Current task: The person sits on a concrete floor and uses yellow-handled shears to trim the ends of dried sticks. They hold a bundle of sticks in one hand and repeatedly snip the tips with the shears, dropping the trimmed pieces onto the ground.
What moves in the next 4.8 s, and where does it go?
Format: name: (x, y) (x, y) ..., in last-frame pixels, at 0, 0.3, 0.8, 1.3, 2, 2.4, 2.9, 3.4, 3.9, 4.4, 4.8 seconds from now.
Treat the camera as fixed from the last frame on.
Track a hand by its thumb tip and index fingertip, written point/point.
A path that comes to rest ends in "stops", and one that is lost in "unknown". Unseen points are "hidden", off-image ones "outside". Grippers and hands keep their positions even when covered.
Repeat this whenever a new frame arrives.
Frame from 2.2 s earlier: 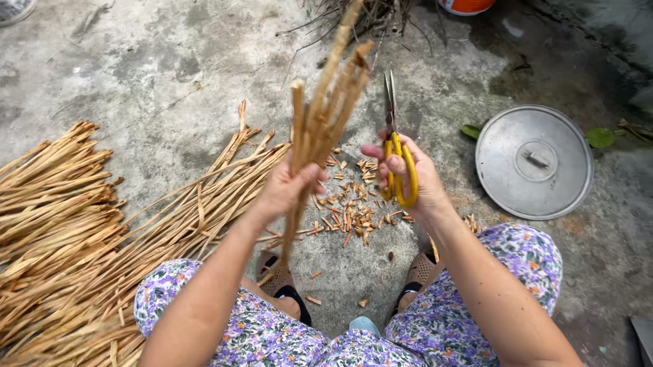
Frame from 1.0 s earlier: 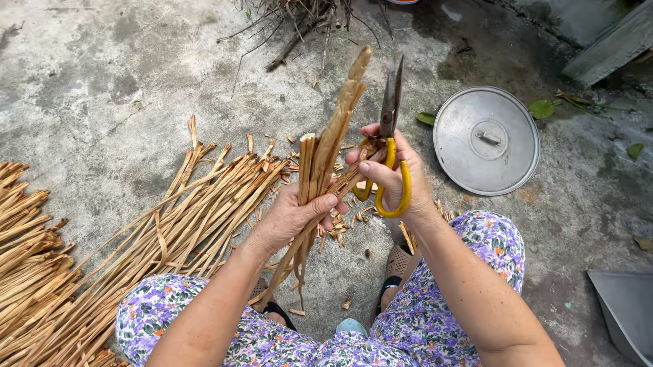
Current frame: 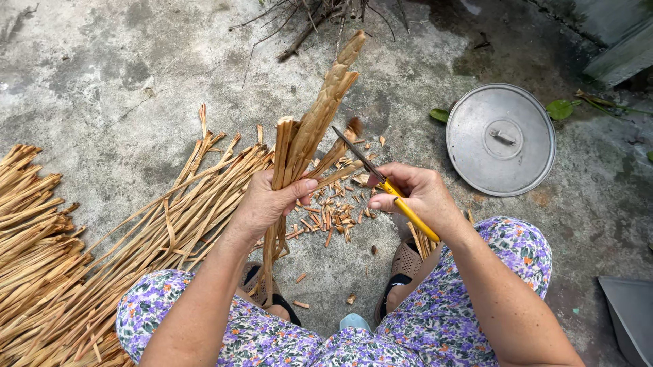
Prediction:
yellow-handled shears: (384, 183) (423, 151) (394, 155) (420, 169) (410, 168) (444, 139) (427, 135) (400, 156) (375, 171) (380, 172) (424, 150)
bundle of dried sticks: (291, 163) (285, 162) (329, 181) (302, 162) (293, 159) (339, 182) (339, 186) (320, 163) (326, 166) (326, 166) (341, 181)
left hand: (313, 184)/(313, 184) (307, 182)/(314, 174) (347, 201)/(353, 193) (329, 181)/(330, 175) (318, 177)/(321, 176) (360, 209)/(363, 196) (352, 185)/(362, 189) (344, 163)/(343, 152) (350, 164)/(346, 155) (350, 163)/(347, 157) (361, 178)/(362, 168)
right hand: (372, 205)/(371, 183) (398, 165)/(404, 146) (369, 180)/(379, 147) (401, 194)/(400, 150) (393, 185)/(392, 167) (408, 163)/(427, 127) (402, 161)/(404, 133) (368, 175)/(386, 128) (348, 195)/(372, 143) (357, 183)/(366, 157) (392, 156)/(408, 132)

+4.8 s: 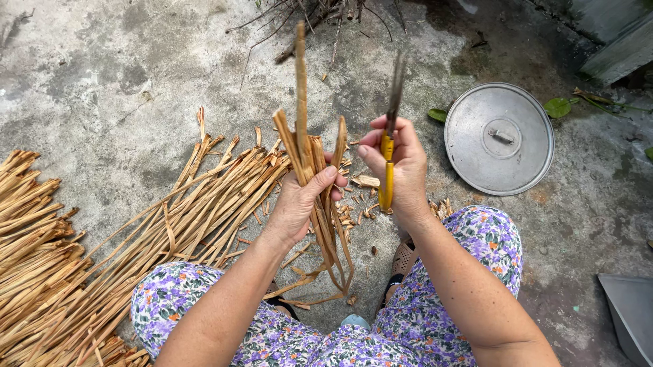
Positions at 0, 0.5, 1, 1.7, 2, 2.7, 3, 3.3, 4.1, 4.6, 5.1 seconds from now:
yellow-handled shears: (389, 141) (406, 123) (421, 126) (401, 145) (418, 140) (403, 156) (379, 176) (364, 174) (365, 175) (382, 166) (395, 147)
bundle of dried sticks: (314, 173) (348, 185) (324, 177) (352, 185) (341, 185) (288, 168) (284, 168) (308, 177) (317, 179) (332, 177) (340, 184)
left hand: (332, 170)/(335, 161) (368, 197)/(365, 193) (333, 169)/(345, 166) (372, 198)/(369, 174) (349, 186)/(359, 185) (313, 170)/(313, 160) (303, 163)/(308, 157) (315, 164)/(323, 163) (325, 167)/(333, 173) (354, 180)/(354, 168) (345, 180)/(357, 182)
right hand: (359, 148)/(374, 124) (378, 137)/(391, 110) (390, 150)/(394, 131) (372, 163)/(389, 127) (388, 167)/(397, 133) (374, 179)/(384, 139) (358, 203)/(363, 153) (342, 205)/(360, 150) (345, 190)/(349, 173) (349, 188)/(366, 156) (366, 169)/(374, 144)

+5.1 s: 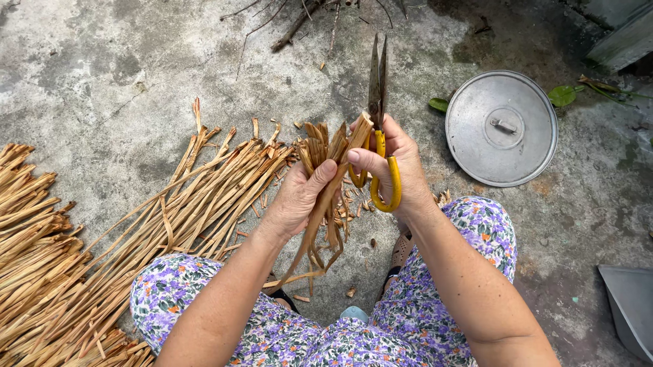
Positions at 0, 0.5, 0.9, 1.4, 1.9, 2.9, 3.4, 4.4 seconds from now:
yellow-handled shears: (377, 131) (391, 122) (371, 143) (348, 162) (345, 165) (376, 140) (377, 138) (407, 127)
bundle of dried sticks: (323, 168) (305, 160) (315, 167) (306, 156) (307, 156) (326, 169) (316, 171) (328, 185)
left hand: (328, 163)/(342, 166) (326, 157)/(328, 146) (336, 165)/(334, 155) (321, 157)/(318, 149) (321, 155)/(319, 147) (340, 167)/(341, 157) (332, 169)/(332, 152) (351, 189)/(351, 178)
right hand: (348, 152)/(356, 128) (362, 136)/(376, 113) (341, 159)/(354, 130) (321, 190)/(347, 138) (320, 184)/(343, 151) (349, 157)/(358, 137) (347, 157)/(358, 136) (379, 144)/(387, 123)

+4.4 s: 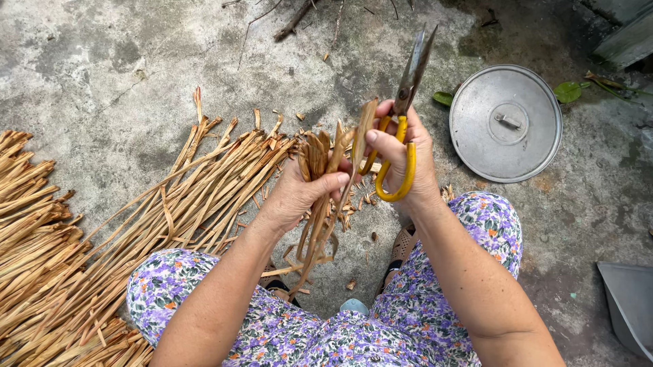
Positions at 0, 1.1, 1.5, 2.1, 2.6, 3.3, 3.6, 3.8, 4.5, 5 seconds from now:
yellow-handled shears: (398, 117) (380, 131) (377, 139) (412, 95) (358, 140) (340, 136) (479, 146) (473, 180) (466, 225) hidden
bundle of dried sticks: (321, 173) (309, 170) (289, 162) (284, 166) (314, 165) (318, 134) (449, 123) (465, 187) (488, 280) hidden
left hand: (344, 178)/(344, 167) (332, 173)/(329, 164) (313, 163)/(312, 156) (309, 172)/(310, 168) (334, 164)/(340, 160) (338, 140)/(332, 105) (306, 124)/(283, 73) (277, 99)/(258, 70) (268, 141)/(259, 132) (195, 162)/(195, 159)
right hand: (371, 134)/(380, 114) (354, 148)/(363, 128) (365, 138)/(370, 124) (383, 108)/(397, 90) (337, 152)/(342, 124) (317, 148)/(328, 112) (469, 93)/(510, 65) unknown

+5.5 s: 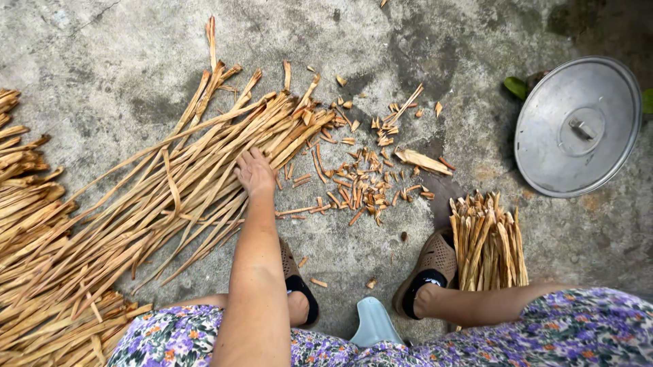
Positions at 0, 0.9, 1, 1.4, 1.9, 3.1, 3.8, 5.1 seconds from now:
yellow-handled shears: hidden (542, 236) (522, 228) (550, 192) (572, 213) (585, 248) (492, 254) (616, 244)
bundle of dried sticks: (267, 148) (256, 143) (266, 147) (452, 264) (466, 238) (469, 242) (454, 254) (437, 266)
left hand: (276, 169)/(257, 150) (278, 147)/(277, 136) (290, 155)/(293, 137) (461, 298)/(469, 258) (477, 273)/(483, 237) (465, 283)/(458, 264) (483, 290)/(474, 239) (464, 279)/(461, 266)

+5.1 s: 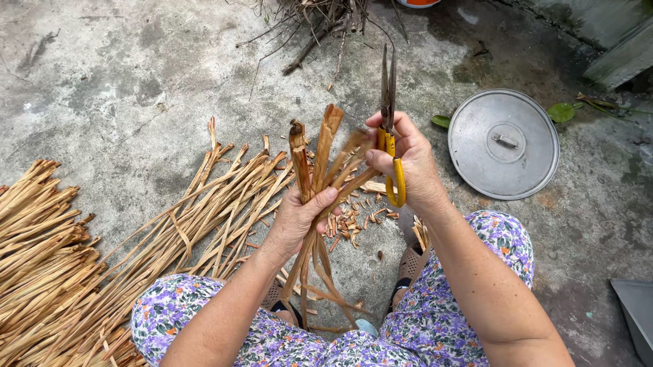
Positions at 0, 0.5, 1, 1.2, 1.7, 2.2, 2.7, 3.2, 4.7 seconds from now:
yellow-handled shears: (388, 135) (373, 174) (372, 174) (387, 161) (398, 132) (397, 128) (398, 141) (378, 143) (349, 171)
bundle of dried sticks: (314, 189) (269, 176) (277, 176) (280, 178) (329, 194) (319, 188) (293, 178) (301, 179) (304, 177)
left hand: (331, 192)/(336, 191) (293, 173)/(291, 170) (299, 176)/(298, 174) (301, 177)/(305, 175) (347, 212)/(347, 190) (338, 192)/(332, 173) (319, 180)/(320, 172) (318, 175)/(325, 170) (324, 168)/(325, 163)
right hand: (366, 155)/(371, 124) (356, 197)/(359, 155) (356, 188)/(360, 171) (364, 173)/(369, 150) (374, 148)/(382, 128) (374, 141)/(381, 126) (377, 160)/(379, 136) (349, 167)/(363, 125) (329, 185)/(337, 163)

